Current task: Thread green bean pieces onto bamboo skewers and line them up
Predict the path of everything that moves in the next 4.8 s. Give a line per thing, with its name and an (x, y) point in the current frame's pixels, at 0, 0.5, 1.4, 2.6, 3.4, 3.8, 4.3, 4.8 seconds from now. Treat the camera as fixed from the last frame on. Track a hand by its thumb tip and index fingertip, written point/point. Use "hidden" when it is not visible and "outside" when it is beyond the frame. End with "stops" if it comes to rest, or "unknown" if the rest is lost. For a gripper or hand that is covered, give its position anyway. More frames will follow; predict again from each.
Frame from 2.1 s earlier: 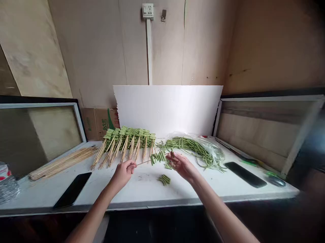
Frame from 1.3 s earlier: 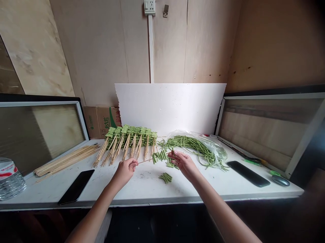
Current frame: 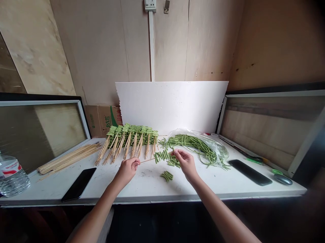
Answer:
cut green bean piece: (173, 152) (173, 153) (172, 156) (165, 151) (165, 150) hidden hidden hidden
cut green bean piece: hidden hidden hidden (173, 166) (170, 159) (176, 150) (174, 151) (173, 153)
right hand: (174, 150)/(171, 153) (175, 152)/(172, 153) (173, 154)/(171, 156) (174, 167)/(172, 167) (169, 160)/(169, 158) (177, 150)/(174, 149) (176, 151)/(173, 151) (175, 152)/(172, 152)

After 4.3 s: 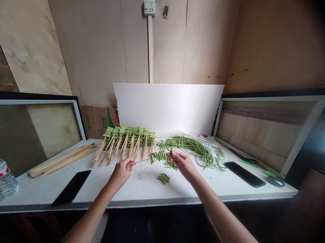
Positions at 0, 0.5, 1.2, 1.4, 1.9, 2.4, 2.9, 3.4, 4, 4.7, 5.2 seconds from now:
cut green bean piece: (171, 153) (170, 155) (167, 158) (166, 156) (162, 154) (163, 154) hidden hidden hidden hidden hidden
cut green bean piece: hidden hidden hidden hidden (166, 176) (166, 164) (170, 156) (169, 154) (168, 155) stops
right hand: (173, 153)/(170, 153) (172, 154)/(169, 154) (167, 158)/(166, 158) (169, 156)/(167, 153) (166, 175)/(166, 178) (165, 165)/(166, 164) (172, 154)/(169, 156) (171, 155)/(168, 156) (171, 155)/(169, 156) (168, 158)/(167, 158) (166, 159)/(168, 155)

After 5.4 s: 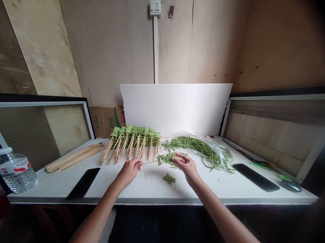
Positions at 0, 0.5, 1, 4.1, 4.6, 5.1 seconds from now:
left hand: (141, 163)/(142, 167) (140, 168)/(142, 170) (135, 165)/(139, 167) (103, 145)/(100, 147) (71, 169)/(67, 166) (62, 171)/(61, 171)
right hand: (174, 159)/(175, 154) (176, 156)/(178, 150) (173, 158)/(174, 153) (181, 169)/(178, 165) (178, 172)/(176, 166) (180, 170)/(176, 166)

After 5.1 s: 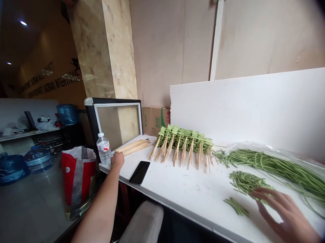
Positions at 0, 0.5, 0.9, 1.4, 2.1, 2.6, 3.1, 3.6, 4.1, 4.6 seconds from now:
thin bamboo skewer: hidden hidden (126, 146) (142, 147) (183, 148) (220, 164) (227, 169) (235, 174) (233, 174) (231, 177)
cut green bean piece: hidden hidden hidden (238, 206) (250, 169) (305, 166) (315, 167) (312, 170) (316, 173) (308, 177)
right hand: (257, 204)/(250, 195) (258, 205)/(251, 196) (254, 206)/(249, 198) (239, 207)/(237, 205) (253, 174)/(247, 169) (315, 170)/(297, 167) (322, 171)/(302, 166) (320, 175)/(306, 168) (319, 177)/(303, 171) (315, 184)/(295, 176)

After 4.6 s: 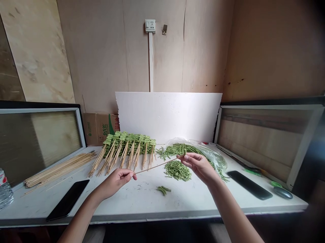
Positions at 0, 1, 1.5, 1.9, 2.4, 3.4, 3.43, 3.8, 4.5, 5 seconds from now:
thin bamboo skewer: (155, 167) (155, 164) (156, 168) (155, 170) (150, 166) (147, 166) (147, 166) (147, 165) (152, 166) (153, 167)
cut green bean piece: (185, 153) (185, 149) (172, 157) (168, 161) (162, 157) (159, 159) (159, 159) (158, 159) (160, 163) (160, 164)
cut green bean piece: hidden hidden hidden hidden hidden (167, 187) (167, 185) (177, 158) (181, 156) (181, 156)
left hand: (135, 174)/(135, 181) (135, 171)/(136, 175) (141, 174)/(142, 180) (142, 174)/(143, 184) (140, 173)/(139, 182) (136, 171)/(136, 177) (136, 171)/(136, 177) (134, 170)/(135, 176) (135, 171)/(136, 178) (136, 172)/(136, 179)
right hand: (186, 157)/(182, 154) (187, 150)/(186, 151) (173, 159)/(172, 159) (170, 162)/(169, 162) (165, 170)/(163, 166) (169, 186)/(168, 186) (169, 184)/(167, 185) (178, 158)/(176, 158) (183, 155)/(179, 154) (183, 155)/(181, 156)

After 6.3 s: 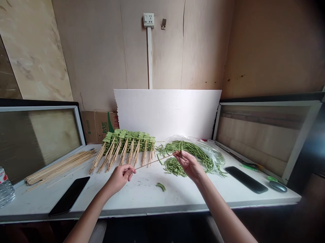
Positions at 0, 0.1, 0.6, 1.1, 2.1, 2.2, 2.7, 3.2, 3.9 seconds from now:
cut green bean piece: (181, 152) (180, 151) (179, 152) (177, 153) (178, 150) (178, 150) (176, 152) (175, 155) (163, 163)
right hand: (182, 151)/(179, 151) (182, 152)/(179, 151) (181, 152)/(180, 153) (180, 153)/(177, 154) (180, 151)/(178, 151) (180, 151)/(178, 151) (177, 154)/(176, 152) (174, 156)/(174, 156) (164, 164)/(164, 166)

